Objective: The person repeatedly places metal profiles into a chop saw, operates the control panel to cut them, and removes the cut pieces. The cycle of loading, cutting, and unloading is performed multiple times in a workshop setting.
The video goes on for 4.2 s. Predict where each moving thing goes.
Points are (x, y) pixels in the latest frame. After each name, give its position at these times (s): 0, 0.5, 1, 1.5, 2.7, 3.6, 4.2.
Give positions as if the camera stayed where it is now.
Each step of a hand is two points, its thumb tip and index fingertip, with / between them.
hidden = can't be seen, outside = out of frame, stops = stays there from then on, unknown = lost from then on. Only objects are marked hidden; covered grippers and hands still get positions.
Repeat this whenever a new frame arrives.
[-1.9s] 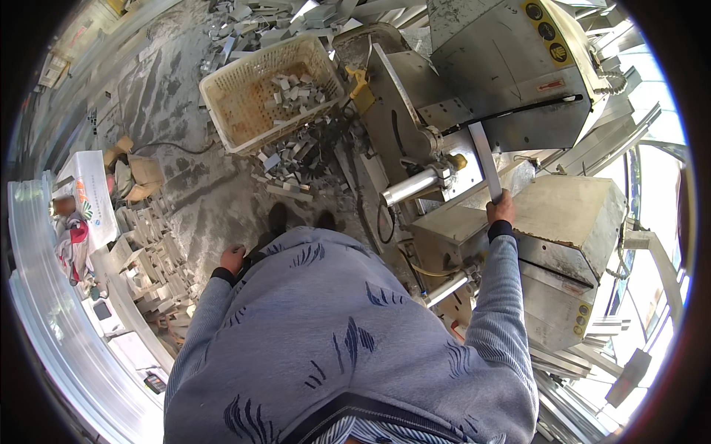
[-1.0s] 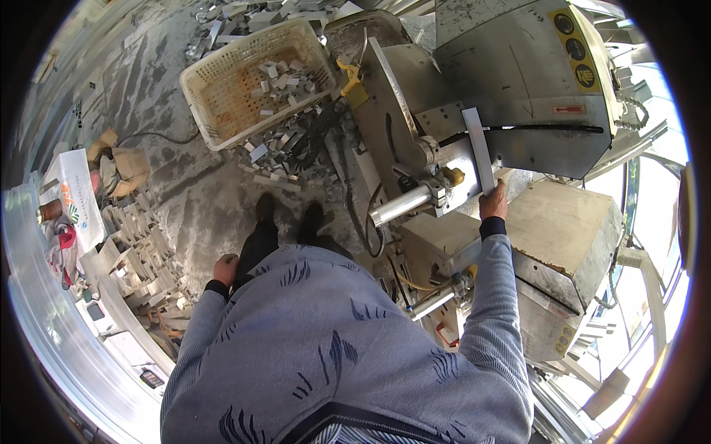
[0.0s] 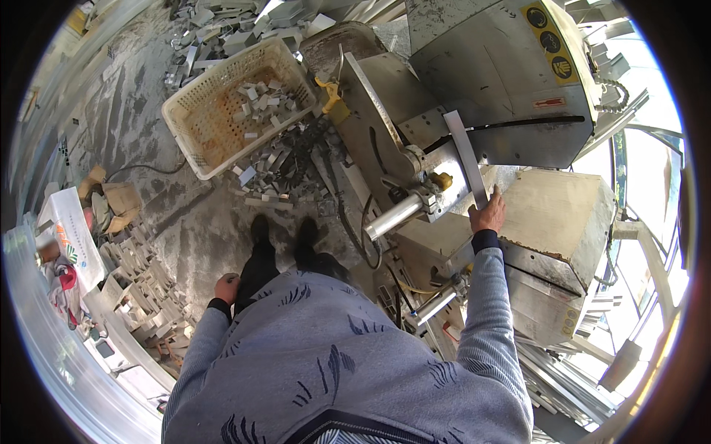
long aluminium profile: (474, 178) (495, 257) stops
left hand: (238, 278)/(238, 277) (222, 256)/(222, 258) (222, 245)/(221, 242) (235, 281)/(234, 276) (200, 264)/(203, 258) (196, 275)/(195, 272) (205, 281)/(202, 277)
right hand: (478, 208)/(495, 186) (437, 330)/(456, 320) (360, 364)/(372, 366) (354, 367)/(361, 366) (365, 371)/(380, 372) stops

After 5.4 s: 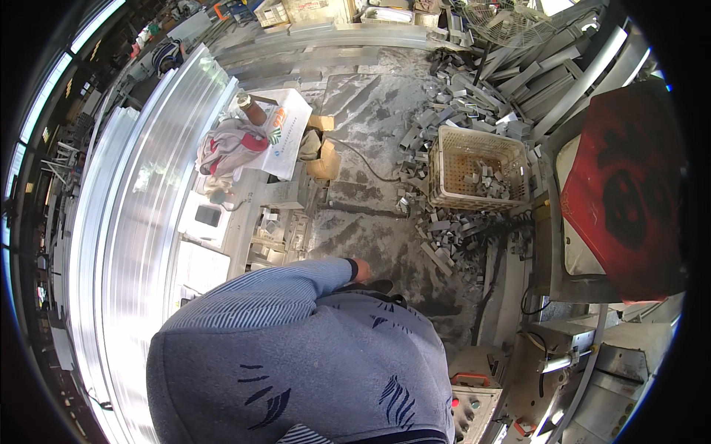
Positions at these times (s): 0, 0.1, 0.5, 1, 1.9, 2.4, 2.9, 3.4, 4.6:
left hand: (369, 278)/(361, 278) (366, 280)/(358, 279) (362, 278)/(355, 278) (364, 276)/(359, 276) (361, 275)/(357, 276) (365, 280)/(358, 280) (353, 288)/(349, 285) (360, 290)/(354, 289) (354, 260)/(351, 260)
right hand: (469, 388)/(474, 388) (473, 381)/(478, 382) (479, 373)/(482, 374) (479, 368)/(482, 370) (479, 359)/(480, 362) (484, 332)/(486, 335) (484, 307)/(486, 311) (485, 309)/(487, 314) (488, 394)/(484, 396)

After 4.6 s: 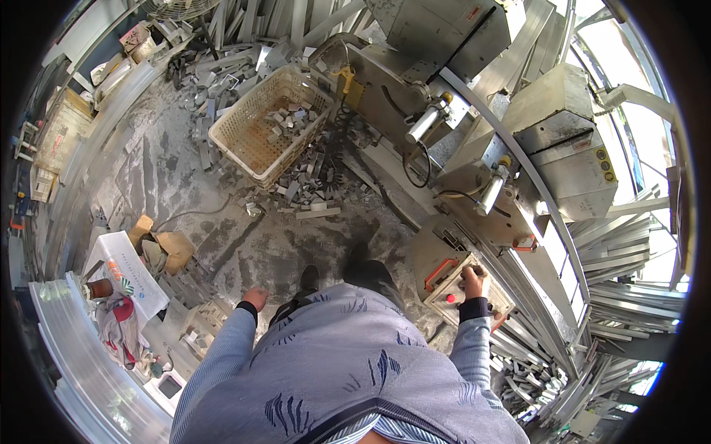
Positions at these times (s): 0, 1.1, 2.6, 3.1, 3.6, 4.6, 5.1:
long aluminium profile: (522, 158) (475, 105) (501, 144) (543, 193) stops
left hand: (267, 294)/(266, 295) (310, 293)/(308, 293) (288, 273)/(287, 273) (260, 278)/(260, 277) (254, 277)/(253, 274) (282, 320)/(286, 318) (308, 307)/(305, 303)
right hand: (466, 268)/(464, 272) (484, 120)/(487, 115) (496, 141)/(502, 121) (477, 314)/(483, 310) (448, 308)/(459, 307) (457, 333)/(472, 329) (461, 328)/(479, 320)

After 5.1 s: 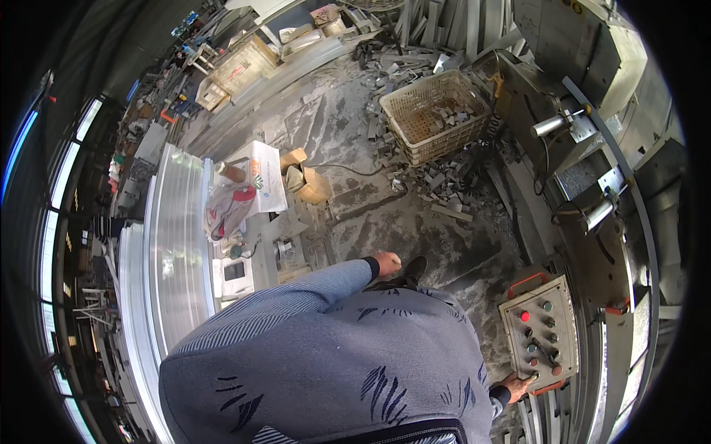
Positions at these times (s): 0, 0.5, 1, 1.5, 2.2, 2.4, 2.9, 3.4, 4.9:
left hand: (399, 268)/(398, 265) (383, 277)/(378, 280) (387, 279)/(382, 281) (373, 268)/(375, 268) (371, 268)/(379, 266) (370, 271)/(379, 266) (372, 274)/(381, 267) (374, 274)/(384, 268) (379, 270)/(378, 271)
right hand: (516, 375)/(537, 377) (525, 370)/(537, 373) (523, 371)/(539, 375) (514, 371)/(535, 377) (511, 368)/(533, 375) (510, 367)/(532, 375) (512, 367)/(532, 375) (513, 367)/(533, 375) (534, 332)/(531, 338)

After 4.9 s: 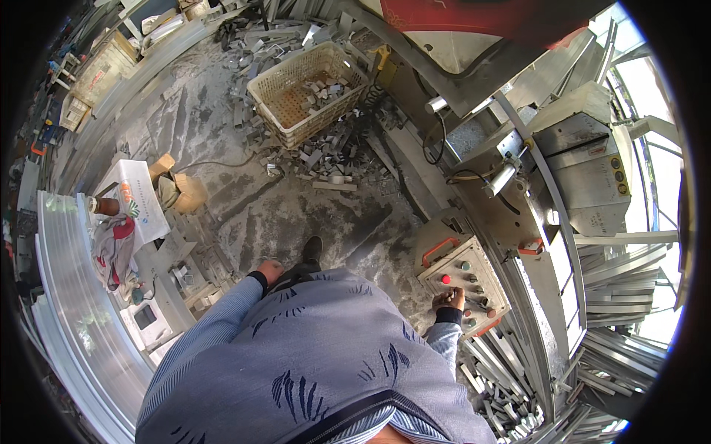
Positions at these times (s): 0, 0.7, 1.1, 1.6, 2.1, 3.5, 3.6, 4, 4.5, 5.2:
long aluminium profile: (550, 183) (550, 183) (524, 143) (504, 122) (500, 114) (499, 118) stops
left hand: (283, 269)/(282, 270) (270, 245)/(266, 247) (287, 238)/(286, 241) (299, 255)/(298, 258) (316, 226)/(315, 228) (300, 238)/(300, 240) (300, 238)/(301, 240) (311, 225)/(311, 227) (316, 225)/(315, 227) (304, 216)/(303, 219)
right hand: (456, 286)/(454, 293) (482, 260)/(478, 267) (517, 134)/(522, 125) (505, 122)/(509, 115) (503, 117)/(507, 109) (502, 121)/(507, 111) (501, 121)/(507, 112) (502, 122)/(508, 113) (503, 123)/(509, 113) (501, 120)/(506, 106)

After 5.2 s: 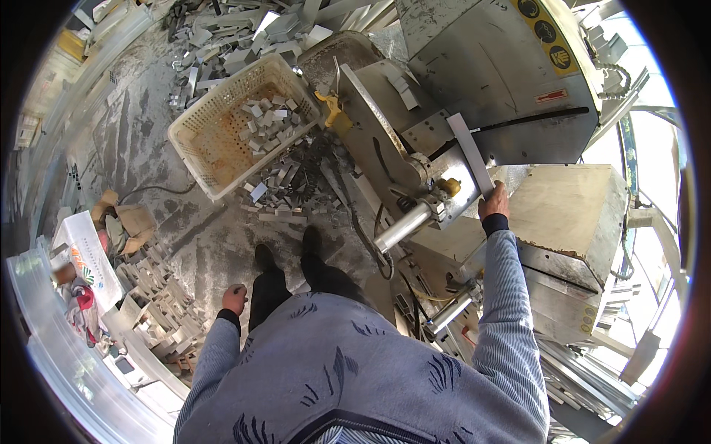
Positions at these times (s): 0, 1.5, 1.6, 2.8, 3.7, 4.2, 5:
long aluminium profile: (483, 180) (497, 237) (496, 237) (504, 250) (514, 269) stops
left hand: (244, 289)/(244, 287) (485, 219)/(499, 202) (485, 219)/(499, 202) (477, 258)/(498, 244) (196, 223)/(191, 217) (272, 298)/(273, 285) (250, 278)/(251, 267)
right hand: (483, 201)/(495, 182) (371, 376)/(380, 379) (371, 377)/(380, 380) (346, 381)/(350, 382) (378, 380)/(396, 386) (382, 379)/(399, 381) (383, 378)/(400, 381)

